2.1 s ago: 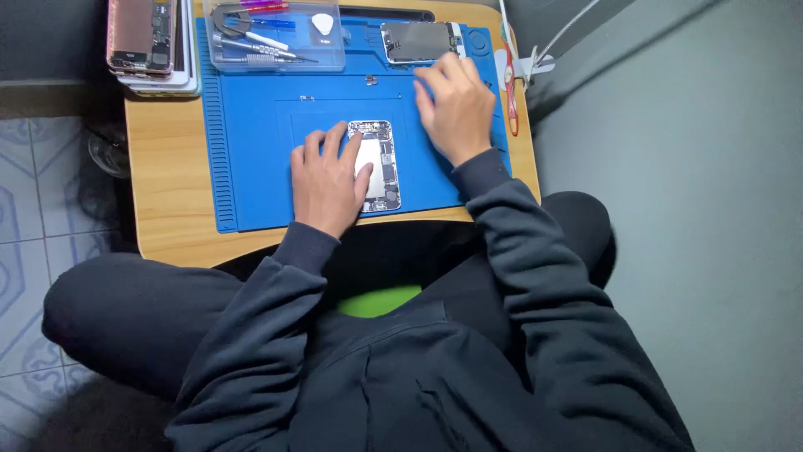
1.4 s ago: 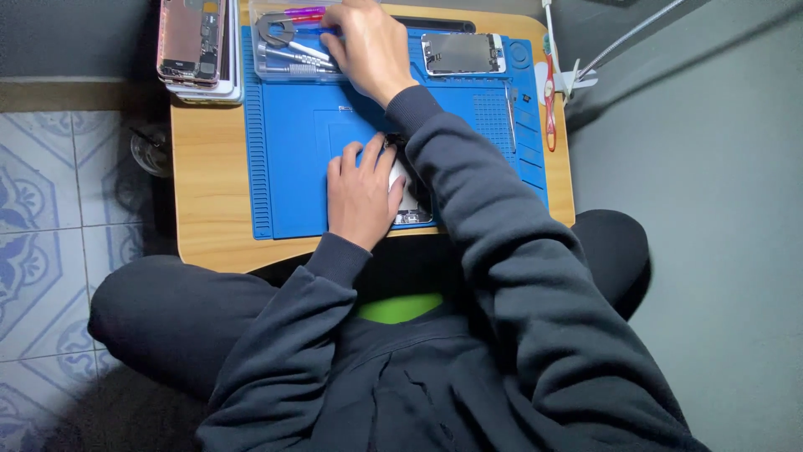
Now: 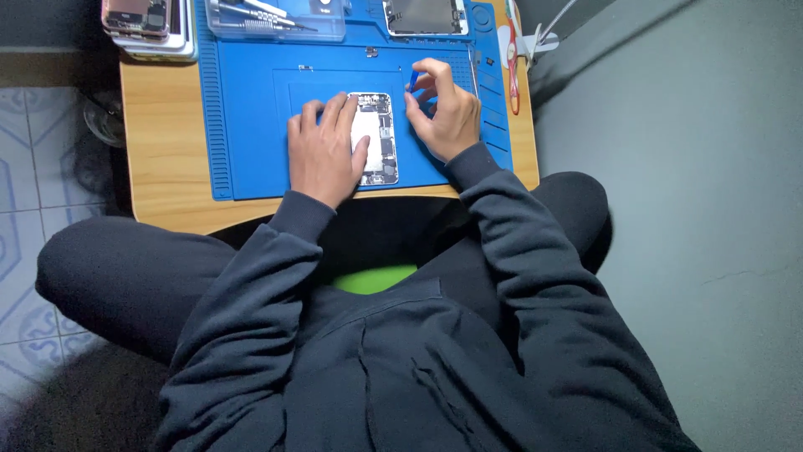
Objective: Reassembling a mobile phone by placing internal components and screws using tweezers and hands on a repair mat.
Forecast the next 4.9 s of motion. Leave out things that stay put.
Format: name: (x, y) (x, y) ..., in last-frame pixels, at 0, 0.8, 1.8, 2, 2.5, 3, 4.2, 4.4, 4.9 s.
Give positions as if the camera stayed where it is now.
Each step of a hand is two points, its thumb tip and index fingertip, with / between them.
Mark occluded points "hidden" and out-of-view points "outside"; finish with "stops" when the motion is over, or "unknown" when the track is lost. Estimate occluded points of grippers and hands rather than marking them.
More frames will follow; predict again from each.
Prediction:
blue-handled screwdriver: (413, 82) (389, 50) (364, 74) (363, 74) (362, 74) (358, 73) stops
right hand: (406, 95)/(417, 68) (378, 66)/(395, 34) (358, 86)/(370, 60) (358, 87)/(368, 59) (357, 88)/(367, 60) (354, 86)/(360, 59) (352, 81)/(355, 72) (354, 85)/(353, 71) (353, 77)/(349, 66)

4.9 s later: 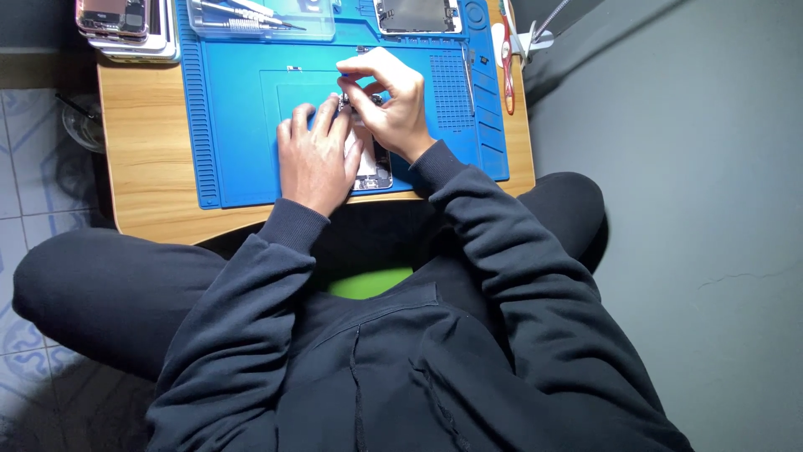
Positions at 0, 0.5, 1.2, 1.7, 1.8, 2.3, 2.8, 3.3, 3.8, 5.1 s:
right hand: (342, 79)/(337, 67) (348, 74)/(344, 60) (348, 79)/(346, 64) (346, 84)/(343, 69) (351, 82)/(343, 67) (350, 80)/(344, 60) (345, 82)/(343, 62) (347, 81)/(343, 56) stops

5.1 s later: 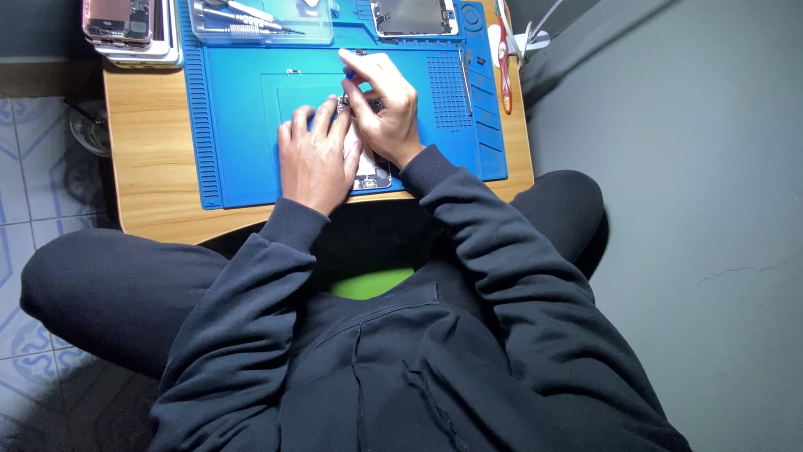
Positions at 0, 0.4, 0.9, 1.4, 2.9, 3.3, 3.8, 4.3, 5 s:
blue-handled screwdriver: (350, 75) (348, 73) (354, 75) (375, 68) outside outside outside stops
curved metal tweezers: (465, 82) (465, 82) (465, 82) (465, 82) (465, 82) (465, 82) (465, 82) (474, 69) (464, 101)
left hand: (356, 139)/(346, 108) (358, 141)/(347, 107) (358, 143)/(347, 111) (351, 119)/(351, 107) (350, 113)/(349, 118) (346, 111)/(341, 116) (352, 114)/(351, 118) (358, 117)/(357, 119) (358, 118)/(360, 116)
right hand: (348, 79)/(341, 53) (347, 79)/(342, 51) (355, 74)/(353, 46) (376, 70)/(380, 35) outside (268, 2)/outside outside (454, 67)/(464, 69) (459, 73)/(460, 66)

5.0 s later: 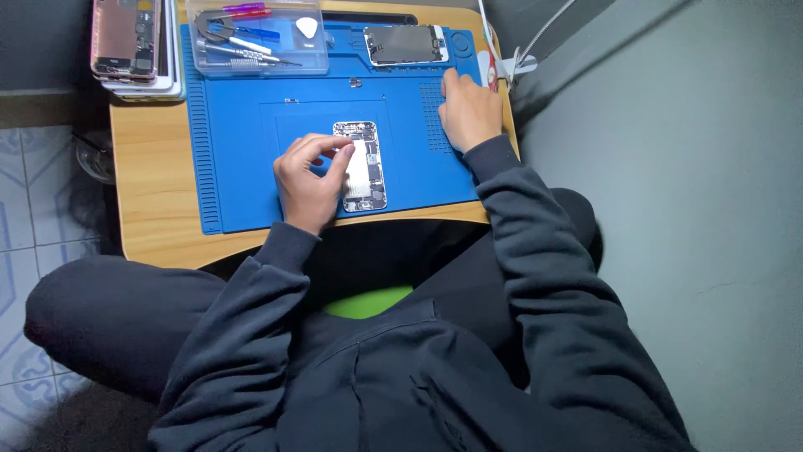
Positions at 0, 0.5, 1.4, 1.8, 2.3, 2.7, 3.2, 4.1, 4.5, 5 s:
curved metal tweezers: (453, 125) (447, 146) (421, 113) (422, 101) (398, 104) (412, 107) (400, 116) (397, 119) (399, 119) (383, 91)
left hand: (349, 145)/(351, 143) (351, 144)/(353, 145) (352, 147)/(350, 147) (354, 147)/(352, 146) (357, 150)/(354, 148) (358, 150)/(355, 148) (359, 150)/(354, 149) (365, 157)/(362, 152) (365, 158)/(359, 154) (350, 151)/(347, 146)
right hand: (448, 98)/(449, 91) (446, 121)/(446, 134) (416, 114)/(417, 111) (417, 117)/(426, 116) (388, 122)/(393, 120) (391, 121)/(384, 119) (381, 128)/(377, 131) (379, 132)/(376, 137) (381, 131)/(376, 138) (363, 106)/(356, 106)

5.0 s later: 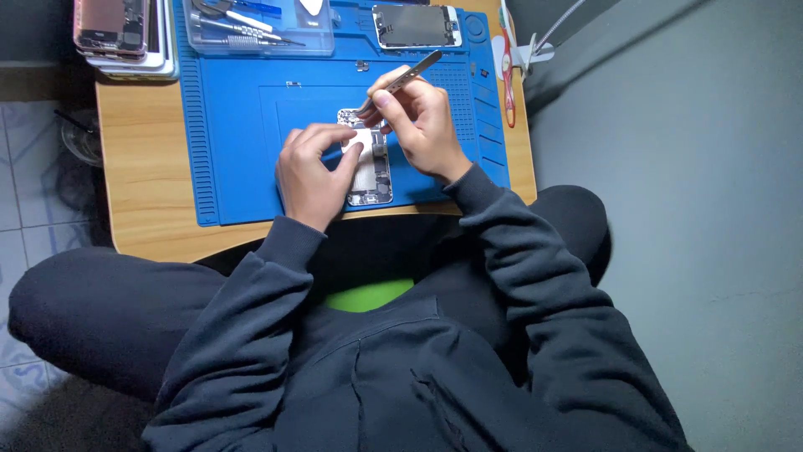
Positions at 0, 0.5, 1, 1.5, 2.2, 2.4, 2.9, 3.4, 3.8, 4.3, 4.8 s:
curved metal tweezers: (400, 82) (311, 56) (314, 62) (317, 60) (453, 74) (466, 94) stops
left hand: (358, 142)/(355, 137) (359, 155)/(350, 148) (359, 157)/(350, 150) (360, 157)/(351, 148) (364, 162)/(349, 127) (365, 163)/(346, 122) (368, 161)/(346, 119) (368, 161)/(346, 113) (375, 171)/(343, 116) (380, 178)/(346, 115) (379, 183)/(345, 119)
right hand: (377, 96)/(368, 95) (297, 61)/(295, 59) (299, 66)/(296, 66) (299, 66)/(298, 66) (445, 77)/(432, 58) (444, 100)/(446, 71) (459, 98)/(454, 103) (468, 93)/(462, 98) (464, 96)/(462, 86) (463, 95)/(463, 86) (466, 96)/(466, 74)

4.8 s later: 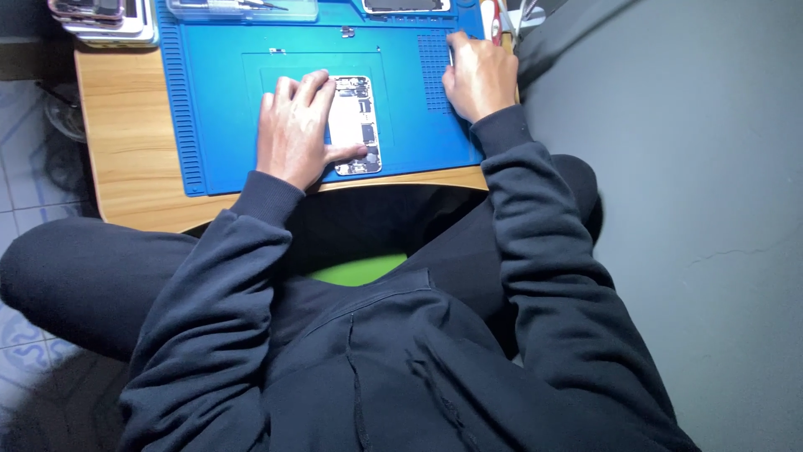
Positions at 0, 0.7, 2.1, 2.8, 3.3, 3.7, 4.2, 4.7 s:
blue-handled screwdriver: outside outside outside outside outside outside (387, 59) (384, 58)
right hand: (454, 62)/(453, 39) (457, 64)/(456, 39) (458, 62)/(459, 43) outside outside outside (390, 52)/(393, 37) (383, 71)/(387, 36)

